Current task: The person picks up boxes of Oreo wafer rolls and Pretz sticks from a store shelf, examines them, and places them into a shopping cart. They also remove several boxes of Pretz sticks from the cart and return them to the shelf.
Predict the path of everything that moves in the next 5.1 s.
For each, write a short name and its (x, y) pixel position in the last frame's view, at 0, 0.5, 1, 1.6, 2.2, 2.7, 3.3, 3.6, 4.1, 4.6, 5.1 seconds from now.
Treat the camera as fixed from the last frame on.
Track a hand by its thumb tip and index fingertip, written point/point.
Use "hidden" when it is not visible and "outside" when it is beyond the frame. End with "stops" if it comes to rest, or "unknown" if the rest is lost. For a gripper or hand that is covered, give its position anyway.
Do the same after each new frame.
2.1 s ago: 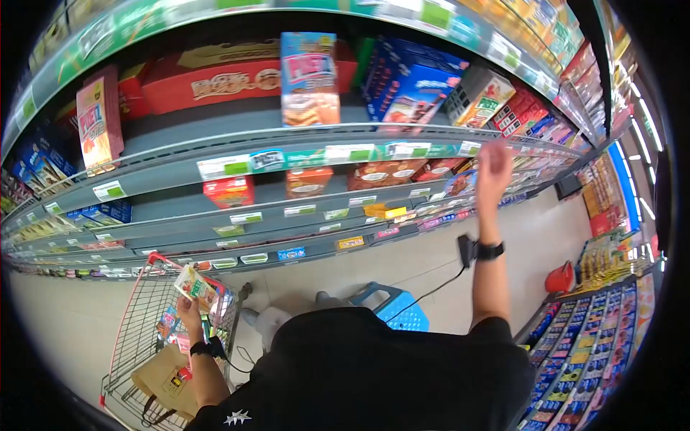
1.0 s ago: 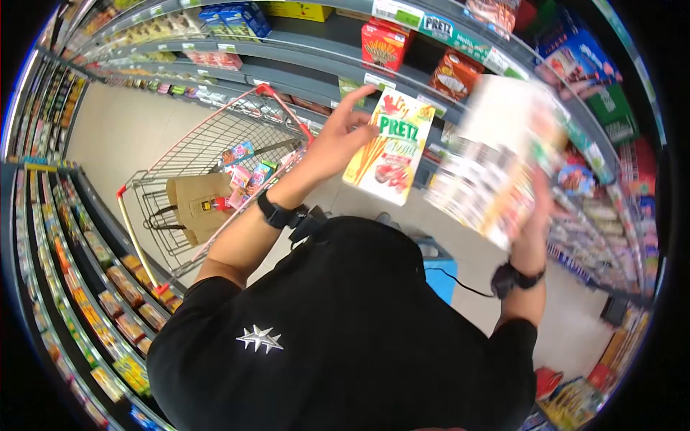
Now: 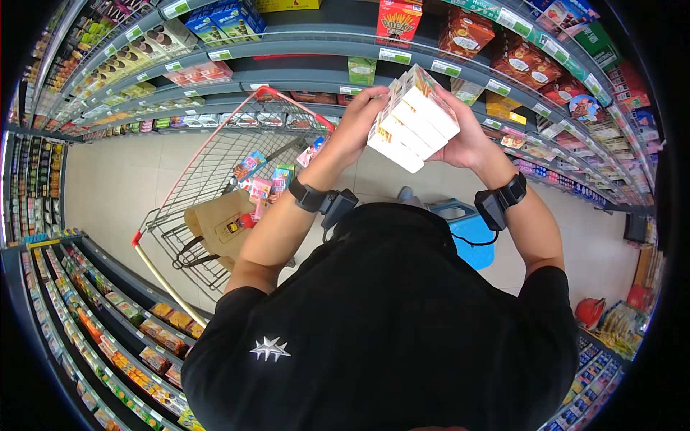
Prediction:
white tomato Pretz box: (395, 144) (393, 172) (418, 180) (623, 74) hidden hidden hidden hidden hidden hidden hidden
stack of white Pretz boxes: (422, 112) (418, 134) (442, 147) (610, 104) (623, 74) (610, 56) (611, 57) (614, 56) (607, 51) stops
left hand: (383, 98)/(390, 92) (386, 104)/(390, 103) (416, 110)/(414, 107) (607, 124)/(604, 60) unknown
right hand: (443, 83)/(406, 99) (434, 108)/(402, 127) (458, 122)/(431, 131) (605, 134)/(613, 103) unknown

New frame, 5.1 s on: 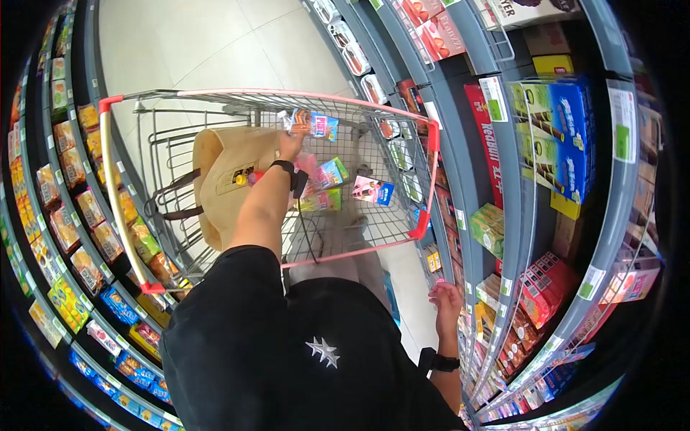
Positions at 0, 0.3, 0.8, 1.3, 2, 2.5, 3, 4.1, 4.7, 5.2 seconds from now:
light blue Pretz box: (577, 353) (577, 353) (577, 353) (574, 352) (484, 397) (486, 381) (495, 375) (476, 353) (493, 375) (557, 386)
light blue Pretz box: (316, 126) (316, 125) (356, 147) (486, 344) (438, 430) (465, 422) (457, 387) (458, 367) (466, 386) (571, 389)
left hand: (303, 130)/(294, 131) (304, 127)/(291, 131) (345, 146)/(339, 141) (473, 359)/(494, 355) outside outside/(492, 427) (440, 398)/(459, 406) (457, 383)/(491, 400) (469, 392)/(500, 399) (546, 401)/(563, 395)
right hand: (440, 289)/(438, 285) (450, 296)/(448, 292) (539, 373)/(546, 373) (568, 356)/(570, 352) (487, 413)/(493, 393) (467, 391)/(476, 365) (499, 392)/(497, 383) (493, 372)/(488, 352) (502, 391)/(500, 375) (539, 407)/(553, 406)

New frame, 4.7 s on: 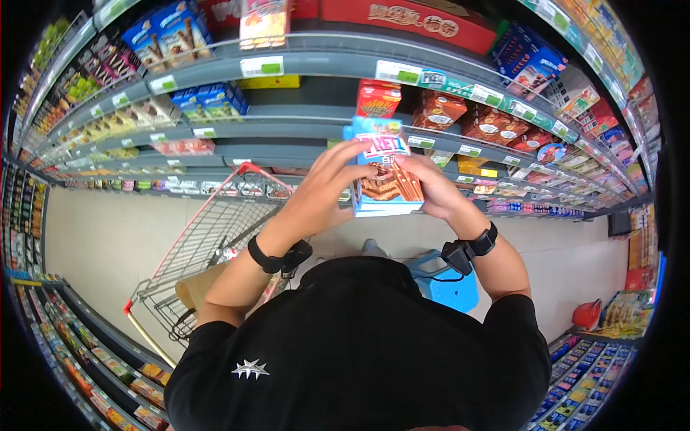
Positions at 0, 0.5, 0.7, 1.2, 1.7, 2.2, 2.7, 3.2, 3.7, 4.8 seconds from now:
light blue Pretz box: (387, 170) (488, 43) (486, 28) (478, 40) (482, 46) (467, 32) stops
light blue Pretz box: (379, 212) (500, 15) hidden hidden hidden hidden hidden hidden hidden (452, 28)
light blue Pretz box: (266, 253) (266, 253) (266, 253) (266, 253) (266, 253) (266, 253) (266, 253) (271, 246) (238, 206) (296, 222)
left hand: (360, 211)/(373, 162) (481, 58)/(473, 23) (484, 36)/(477, 18) (503, 19)/(486, 8) (494, 28)/(473, 6) (265, 170)/(264, 164) (261, 268)/(258, 272) (270, 262)/(277, 269) (239, 215)/(235, 208) (297, 176)/(319, 183)
right hand: (401, 155)/(382, 159) (504, 70)/(514, 37) (501, 43)/(505, 26) (501, 43)/(496, 33) (498, 49)/(496, 40) (372, 135)/(367, 128) (280, 220)/(277, 217) (295, 211)/(292, 208) (333, 199)/(328, 196) (472, 33)/(469, 39)

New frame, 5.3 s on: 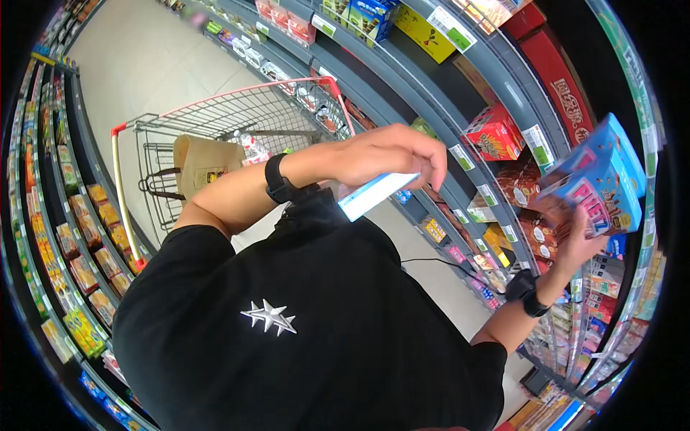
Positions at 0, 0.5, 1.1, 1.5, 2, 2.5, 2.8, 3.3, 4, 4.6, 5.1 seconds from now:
light blue Pretz box: (590, 194) (445, 167) (396, 175) (397, 166) (402, 204) (516, 182) (625, 204) (620, 182) hidden hidden hidden
light blue Pretz box: (582, 156) (425, 140) (377, 161) (376, 156) (387, 199) (519, 163) (637, 194) (626, 180) hidden hidden hidden
light blue Pretz box: (377, 195) (424, 191) (430, 208) (414, 206) (405, 214) (490, 209) (607, 214) (601, 183) stops
left hand: (418, 174)/(433, 188) (422, 269)/(430, 261) (434, 283)/(436, 279) (448, 258)/(455, 255) (431, 174)/(437, 160) (503, 213)/(506, 160) (600, 220)/(629, 178) (599, 189)/(599, 171) (631, 179)/(622, 159) (621, 194)/(600, 176) (615, 182)/(609, 142)
right hand: (581, 203)/(597, 192) (455, 188)/(444, 168) (442, 198)/(417, 190) (442, 196)/(419, 188) (423, 205)/(403, 194) (490, 219)/(500, 198) (601, 223)/(628, 209) (606, 204)/(610, 192) (629, 207)/(615, 182) (624, 205)/(616, 188) (622, 243)/(623, 225)

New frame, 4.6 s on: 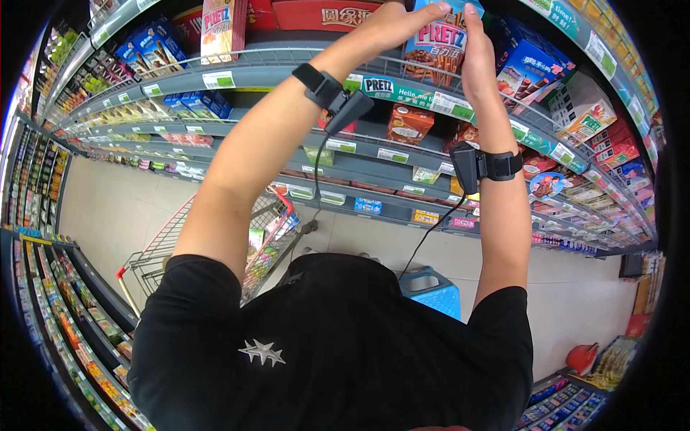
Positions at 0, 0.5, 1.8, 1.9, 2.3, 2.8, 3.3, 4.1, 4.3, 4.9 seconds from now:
green Pretz box: hidden hidden (246, 256) (251, 256) (245, 245) (222, 234) (222, 212) (328, 216) (311, 209) (261, 26)
left hand: (441, 11)/(420, 30) (403, 12)/outside (240, 267)/(244, 266) (243, 265)/(246, 264) (238, 261)/(242, 261) (219, 243)/(222, 237) (213, 206)/(221, 203) (298, 196)/(316, 206) (283, 189)/(300, 197) (230, 53)/(224, 29)
right hand: (467, 13)/(446, 15) (485, 41)/(483, 29) (251, 249)/(254, 241) (261, 252)/(261, 244) (250, 231)/(249, 229) (219, 221)/(220, 221) (227, 205)/(228, 201) (349, 202)/(331, 204) (330, 195)/(314, 195) (286, 49)/(291, 25)

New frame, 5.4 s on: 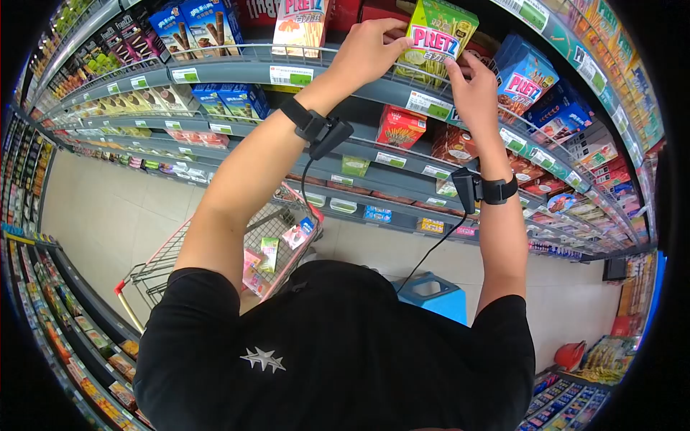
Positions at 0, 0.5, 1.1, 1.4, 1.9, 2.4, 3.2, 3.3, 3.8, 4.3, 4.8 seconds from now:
green Pretz box: (434, 42) (438, 45) (433, 41) (433, 41) (433, 41) (433, 41) (433, 41) (433, 41) (434, 46) (364, 208) (415, 291)
green Pretz box: (268, 254) (268, 254) (268, 254) (268, 254) (268, 254) (271, 245) (268, 236) (267, 233) (251, 222) (283, 253) (402, 292)
left hand: (413, 41)/(406, 26) (415, 45)/(410, 33) (403, 42)/(397, 25) (276, 147)/(280, 138) (260, 246)/(255, 242) (271, 246)/(263, 235) (272, 234)/(260, 223) (268, 226)/(257, 215) (248, 216)/(238, 198) (267, 239)/(266, 206) (419, 268)/(424, 269)
right hand: (448, 61)/(453, 55) (452, 57)/(457, 54) (467, 58)/(473, 51) (362, 136)/(360, 134) (257, 220)/(259, 223) (286, 218)/(288, 223) (323, 213)/(321, 213) (331, 198)/(329, 192) (453, 50)/(488, 45) (374, 211)/(379, 178) (429, 306)/(430, 276)

